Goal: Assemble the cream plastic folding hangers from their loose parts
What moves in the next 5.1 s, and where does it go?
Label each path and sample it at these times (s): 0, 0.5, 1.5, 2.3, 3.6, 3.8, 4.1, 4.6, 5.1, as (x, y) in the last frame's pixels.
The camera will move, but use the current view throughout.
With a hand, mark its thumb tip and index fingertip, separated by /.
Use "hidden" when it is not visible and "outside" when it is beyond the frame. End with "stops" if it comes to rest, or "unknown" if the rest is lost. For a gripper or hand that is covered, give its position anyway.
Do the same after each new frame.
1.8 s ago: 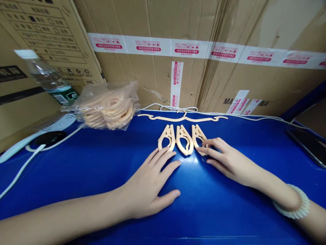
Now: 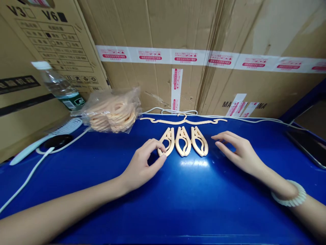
cream folding hanger: (184, 120) (184, 120) (205, 112) (193, 130) (183, 132) (184, 133) (187, 157) (185, 165) (186, 168)
left hand: (164, 154)/(165, 154) (163, 147)/(159, 147) (161, 147)/(158, 146) (161, 148)/(152, 125) (162, 147)/(163, 139) (162, 146)/(159, 137) (165, 149)/(159, 138) (171, 153)/(165, 145) (176, 166)/(177, 161)
right hand: (217, 143)/(212, 140) (219, 131)/(214, 128) (230, 127)/(230, 126) (221, 145)/(217, 140) (218, 144)/(213, 132) (220, 142)/(214, 132) (223, 140)/(215, 136) (207, 160)/(204, 157) (202, 183)/(187, 163)

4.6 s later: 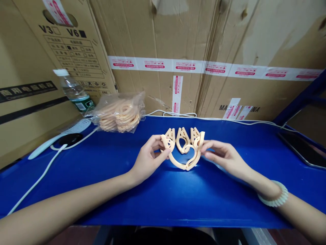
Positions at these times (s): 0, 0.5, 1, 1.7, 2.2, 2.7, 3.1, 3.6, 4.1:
cream folding hanger: (170, 138) (170, 138) (170, 138) (170, 138) (170, 138) (169, 141) (168, 131) (168, 128) (167, 125)
cream folding hanger: (183, 140) (183, 140) (183, 140) (183, 140) (183, 140) (184, 141) (182, 132) (179, 125) (179, 125)
cream folding hanger: (195, 136) (195, 136) (195, 136) (195, 136) (195, 136) (199, 141) (196, 132) (194, 125) (192, 126)
cream folding hanger: (185, 158) (186, 160) (191, 157) (221, 142) (214, 143) (214, 142) (209, 132) (207, 126) (205, 126)
left hand: (173, 149)/(168, 142) (177, 159)/(178, 156) (179, 169)/(187, 150) (174, 167)/(184, 149) (173, 166)/(183, 154) (180, 178)/(186, 153) (181, 159)/(184, 140) (169, 129)/(177, 118) (141, 111)/(143, 109)
right hand: (204, 155)/(202, 153) (199, 173)/(187, 158) (203, 171)/(190, 154) (220, 140)/(215, 136) (214, 145)/(210, 135) (199, 169)/(192, 148) (192, 154)/(188, 135) (194, 144)/(190, 130) (201, 142)/(198, 135)

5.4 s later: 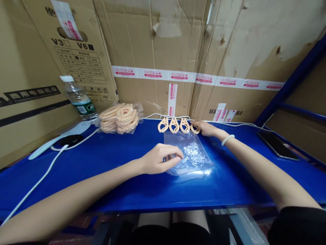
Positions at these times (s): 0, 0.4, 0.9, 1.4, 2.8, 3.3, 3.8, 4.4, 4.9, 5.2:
cream folding hanger: (184, 125) (184, 125) (184, 125) (184, 125) (184, 125) (184, 125) (184, 125) (184, 125) (186, 127) (199, 132)
cream folding hanger: (195, 127) (205, 135) (219, 145) (196, 174) (196, 149) (198, 146) (196, 153) (189, 146) (188, 151) (188, 151)
clear plastic bag: (186, 154) (186, 157) (186, 159) (189, 158) (178, 148) (182, 145) (183, 151) (182, 157) (187, 161) (185, 161)
left hand: (180, 159)/(182, 161) (180, 167)/(187, 159) (178, 164)/(183, 167) (180, 164)/(189, 163) (216, 190)/(199, 166) (215, 184)/(201, 157) (213, 207)/(205, 171) (214, 225)/(205, 179) (207, 204)/(206, 187) (181, 185)/(186, 185)
right hand: (201, 130)/(189, 123) (211, 138)/(202, 133) (230, 149)/(226, 143) (207, 198)/(198, 194) (195, 146)/(195, 148) (201, 142)/(202, 144) (198, 169)/(197, 168) (190, 156)/(187, 159) (191, 129)/(182, 125) (207, 133)/(203, 133)

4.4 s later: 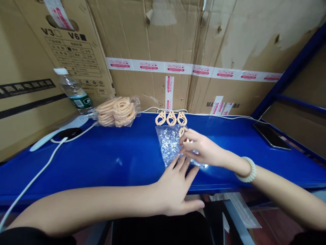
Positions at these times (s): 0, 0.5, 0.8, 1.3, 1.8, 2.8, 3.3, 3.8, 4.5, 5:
cream folding hanger: (171, 118) (171, 118) (171, 118) (171, 118) (171, 118) (174, 118) (195, 121) (182, 163) (163, 143) (163, 146)
cream folding hanger: (182, 118) (183, 119) (196, 124) (199, 158) (185, 144) (180, 137) stops
left hand: (205, 205)/(199, 166) (199, 185)/(199, 171) (175, 171)/(181, 171) (174, 172)/(178, 158) (174, 174)/(178, 152) (172, 170)/(176, 159) (167, 166)/(173, 160) (166, 166)/(172, 159) (164, 165)/(170, 157) (166, 172)/(170, 162)
right hand: (184, 145)/(182, 148) (188, 121)/(179, 118) (204, 125)/(199, 126) (222, 169)/(212, 162) (189, 160)/(187, 160) (180, 118)/(172, 116) (205, 121)/(202, 120) (193, 182)/(190, 187) (173, 161)/(166, 152) (169, 116)/(159, 115)

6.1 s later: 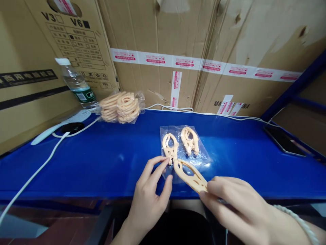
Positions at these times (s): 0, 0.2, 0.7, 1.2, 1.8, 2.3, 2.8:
cream folding hanger: (192, 176) (176, 159) (170, 148) (172, 155) (175, 152) (170, 147) (149, 116)
cream folding hanger: (170, 147) (170, 147) (170, 147) (170, 156) (172, 153) (167, 148) (147, 118)
cream folding hanger: (190, 140) (190, 140) (190, 140) (193, 150) (194, 148) (189, 143) (163, 115)
cream folding hanger: (188, 142) (188, 142) (188, 142) (191, 152) (192, 150) (187, 145) (161, 117)
clear plastic bag: (184, 150) (184, 149) (184, 152) (183, 153) (184, 151) (179, 145) (156, 116)
left hand: (167, 175)/(172, 159) (167, 175)/(171, 160) (169, 181)/(169, 161) (166, 164)/(168, 168) (170, 170)/(176, 171) (164, 193)/(168, 169) (148, 135)/(144, 127)
right hand: (213, 203)/(207, 212) (181, 182)/(179, 180) (209, 172)/(203, 153) (214, 156)/(214, 162) (209, 155)/(206, 155) (204, 157)/(199, 158) (162, 129)/(164, 126)

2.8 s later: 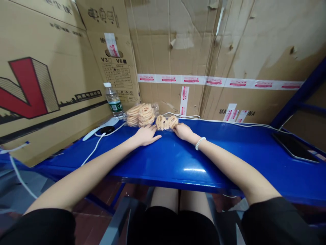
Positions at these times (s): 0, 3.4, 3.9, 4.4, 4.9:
right hand: (172, 133)/(174, 130) (160, 166)/(153, 172) unknown

